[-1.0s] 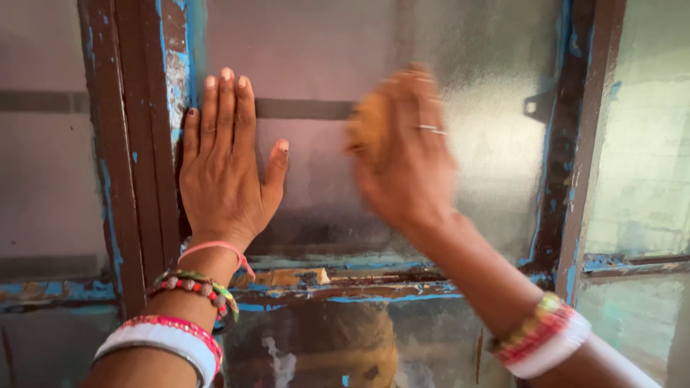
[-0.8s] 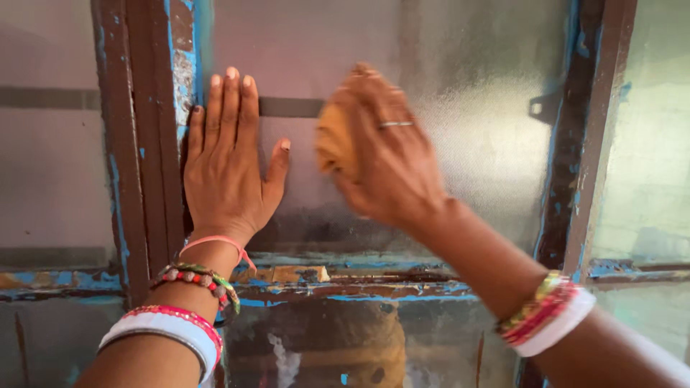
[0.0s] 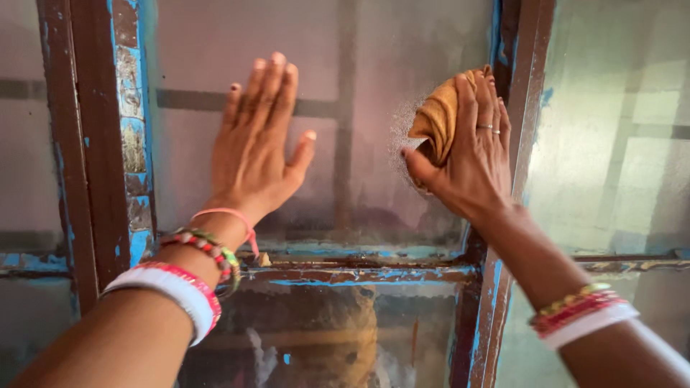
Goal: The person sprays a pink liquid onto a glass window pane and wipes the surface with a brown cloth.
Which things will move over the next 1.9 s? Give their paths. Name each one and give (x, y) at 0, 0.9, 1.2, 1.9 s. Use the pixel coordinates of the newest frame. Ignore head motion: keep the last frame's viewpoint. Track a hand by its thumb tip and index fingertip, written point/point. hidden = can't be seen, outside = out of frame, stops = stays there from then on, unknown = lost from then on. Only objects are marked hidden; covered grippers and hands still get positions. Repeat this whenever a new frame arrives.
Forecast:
brown cloth: (444, 119) (410, 119) (383, 212) (365, 222)
left hand: (306, 134)/(287, 65) (317, 143)/(299, 81) stops
right hand: (409, 150)/(467, 72) (412, 145)/(409, 84) (390, 242)/(351, 198) (375, 241)/(339, 206)

